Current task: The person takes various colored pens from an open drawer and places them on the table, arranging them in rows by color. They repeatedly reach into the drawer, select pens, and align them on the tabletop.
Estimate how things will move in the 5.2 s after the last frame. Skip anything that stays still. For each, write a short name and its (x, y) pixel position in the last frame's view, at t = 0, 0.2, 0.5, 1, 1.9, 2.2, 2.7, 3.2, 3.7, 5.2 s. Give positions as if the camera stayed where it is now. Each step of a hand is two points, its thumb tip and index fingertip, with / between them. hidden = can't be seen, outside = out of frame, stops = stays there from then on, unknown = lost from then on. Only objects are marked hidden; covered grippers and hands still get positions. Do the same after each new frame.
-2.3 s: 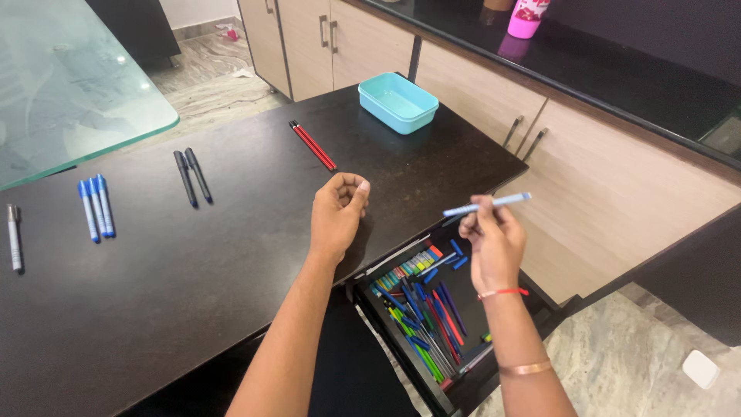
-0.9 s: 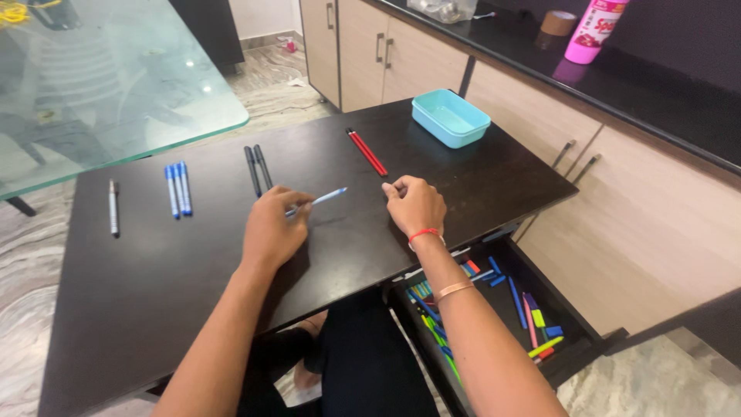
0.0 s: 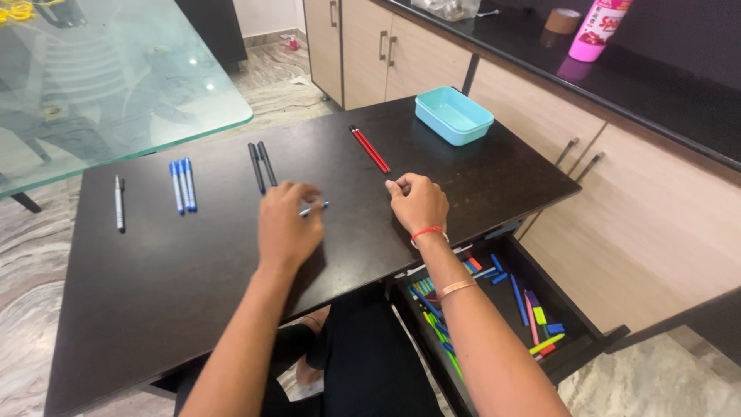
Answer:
light blue pen: (306, 211) (306, 211) (306, 211) (306, 211) (306, 211) (306, 211) (306, 211) (291, 218) (280, 208) (284, 205)
blue pen cap: (499, 278) (499, 278) (499, 279) (500, 280) (519, 185) (391, 175) (373, 186) (365, 186) (335, 181) (321, 188)
left hand: (318, 205)/(319, 194) (383, 209)/(385, 199) (393, 217)/(399, 213) (398, 216)/(403, 214) (396, 215)/(399, 210) (374, 197)/(374, 194) (355, 199)/(351, 193) (278, 208)/(274, 201) stops
right hand: (389, 183)/(395, 190) (390, 183)/(396, 189) (418, 195)/(412, 199) (502, 281)/(498, 268) (524, 187)/(521, 186) (393, 167)/(387, 173) (365, 184)/(367, 186) (358, 181)/(361, 182) (343, 172)/(345, 175) (331, 182)/(330, 178)

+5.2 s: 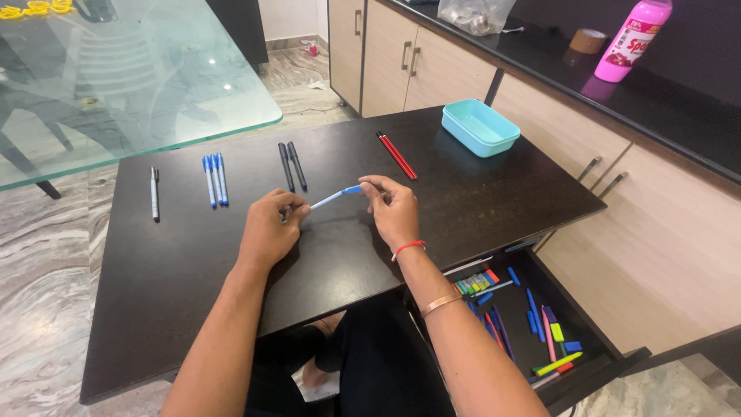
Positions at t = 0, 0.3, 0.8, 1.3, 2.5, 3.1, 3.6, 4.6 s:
light blue pen: (321, 204) (319, 206) (317, 210) (326, 197) (225, 171) (232, 177) stops
blue pen cap: (353, 190) (346, 198) (339, 204) (354, 188) (224, 158) (231, 159) stops
left hand: (307, 208)/(306, 206) (306, 208)/(306, 205) (303, 210)/(307, 205) (313, 203)/(310, 195) (230, 185)/(224, 182) (380, 184)/(372, 193) (390, 203)/(380, 212) (471, 197)/(463, 202)
right hand: (362, 185)/(361, 181) (351, 192)/(349, 184) (348, 200)/(342, 196) (363, 181)/(362, 180) (367, 183)/(365, 186) (372, 182)/(371, 184) (421, 211)/(418, 214) (487, 278)/(480, 276)

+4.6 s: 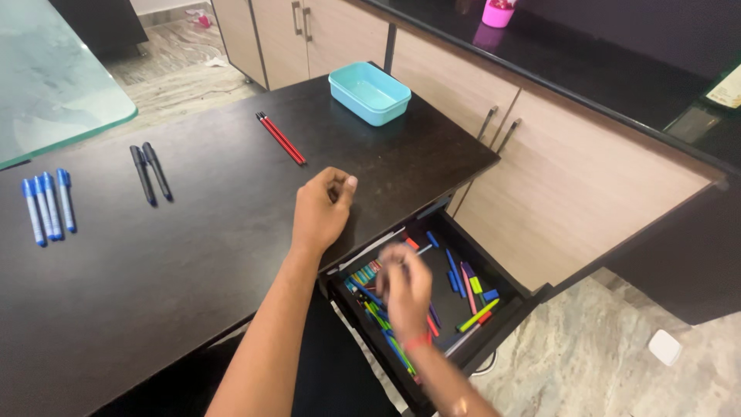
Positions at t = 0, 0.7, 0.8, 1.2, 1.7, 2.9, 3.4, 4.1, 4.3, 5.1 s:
yellow pen: (478, 315) (478, 315) (478, 315) (478, 315) hidden (348, 182) (300, 168) (178, 236) (177, 236) (181, 247)
left hand: (353, 179)/(348, 185) (353, 179)/(349, 186) (352, 179)/(348, 186) (352, 179)/(349, 186) (351, 180)/(348, 186) (339, 170)/(345, 165) (302, 173)/(301, 162) (175, 242)/(179, 227) (175, 242)/(180, 228) (297, 206)/(302, 197)
right hand: (387, 261)/(380, 260) (449, 312)/(455, 301) (446, 312)/(453, 300) (399, 355)/(383, 331) (464, 314)/(471, 303) (345, 168)/(350, 159) (324, 168)/(322, 171) (308, 177)/(311, 180) (308, 177)/(311, 181) (337, 177)/(337, 176)

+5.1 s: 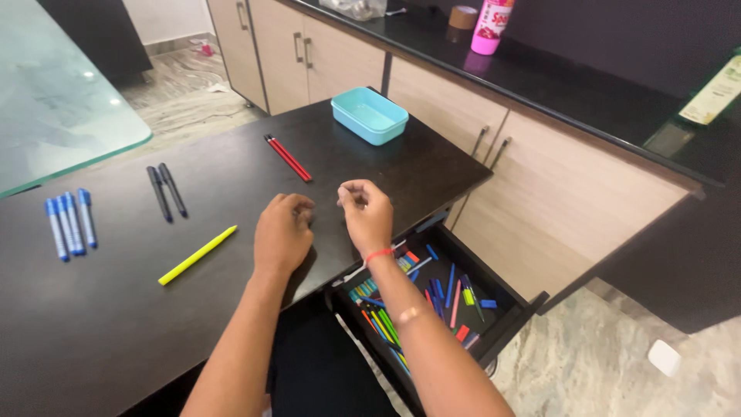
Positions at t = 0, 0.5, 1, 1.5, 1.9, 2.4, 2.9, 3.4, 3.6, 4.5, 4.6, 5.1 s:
yellow pen: (198, 255) (198, 255) (198, 255) (198, 255) (198, 255) (197, 254) (186, 240) (189, 241) (186, 241) (187, 243) (181, 236) (165, 216)
yellow pen cap: (468, 297) (469, 294) (473, 290) (312, 186) (297, 198) (280, 200) (236, 213) (216, 225) (226, 216) (202, 232) (195, 222) (131, 195)
left hand: (307, 214)/(311, 206) (316, 218)/(318, 210) (312, 216)/(314, 208) (292, 203)/(284, 189) (252, 198)/(246, 190) (202, 256)/(184, 239) (180, 247)/(177, 239) (178, 248)/(178, 239) (175, 246)/(178, 238) (176, 250)/(174, 246) (171, 240)/(169, 234) (168, 223)/(166, 214)
right hand: (342, 188)/(343, 187) (469, 291)/(472, 289) (471, 289)/(483, 285) (309, 194)/(312, 182) (292, 205)/(294, 194) (282, 201)/(279, 196) (248, 207)/(239, 204) (230, 217)/(222, 209) (239, 211)/(232, 202) (215, 226)/(210, 210) (209, 225)/(210, 204) (194, 246)/(199, 235)

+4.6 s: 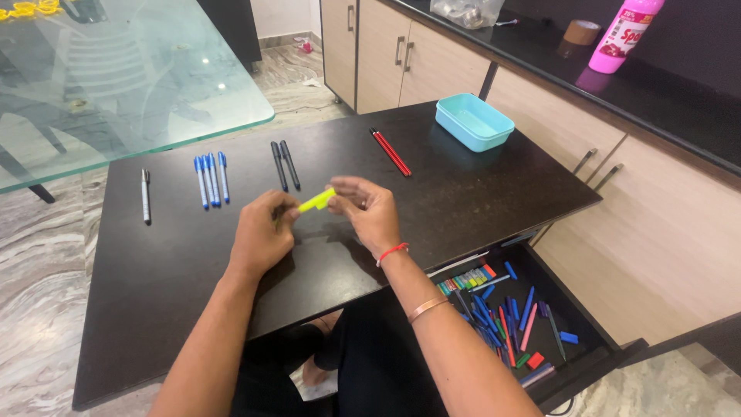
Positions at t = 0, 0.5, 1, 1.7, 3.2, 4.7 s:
yellow pen: (302, 208) (294, 189) (333, 160) (315, 161) stops
yellow pen cap: (324, 198) (280, 166) (326, 142) (307, 146) (315, 145) (315, 145)
left hand: (294, 211)/(294, 205) (295, 195)/(292, 187) (296, 194)/(287, 190) (297, 199)/(291, 195) (408, 179)/(408, 190) (418, 186)/(415, 192)
right hand: (328, 203)/(331, 185) (311, 219)/(316, 211) (334, 166)/(336, 160) (309, 171)/(322, 165) (409, 224)/(401, 218) (535, 326)/(540, 315)

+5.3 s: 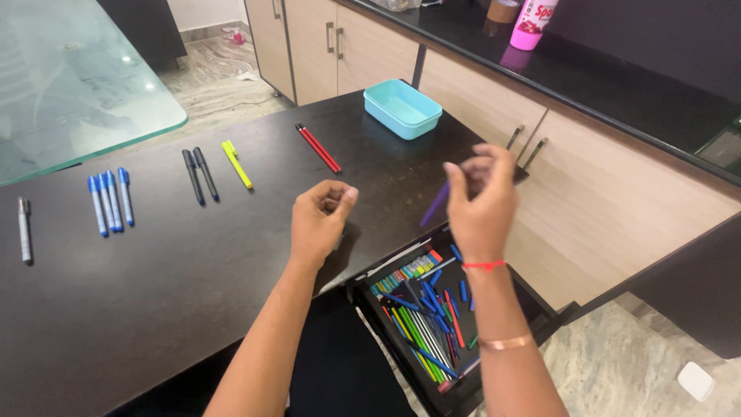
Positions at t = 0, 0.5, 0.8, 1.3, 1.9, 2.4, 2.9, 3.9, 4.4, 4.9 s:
purple pen: (441, 197) (342, 186) (327, 178) (248, 213) (225, 230) (225, 239) stops
purple pen cap: (489, 288) (489, 288) (489, 288) (489, 288) (489, 288) (489, 288) hidden hidden (396, 180) (353, 189)
left hand: (354, 191)/(353, 195) (351, 192)/(348, 187) (330, 185)/(328, 171) (250, 218)/(242, 195) (229, 229)/(225, 216) (340, 213)/(342, 198) (342, 211)/(347, 209) (340, 208)/(345, 206) (338, 209)/(343, 207) (318, 213)/(319, 203)
right hand: (449, 164)/(476, 151) (365, 154)/(367, 153) (353, 175)/(351, 177) (344, 180)/(342, 182) (343, 180)/(342, 182) (345, 180)/(344, 182) (447, 256)/(443, 253) (476, 287)/(495, 278) (390, 184)/(399, 179) (348, 193)/(353, 185)

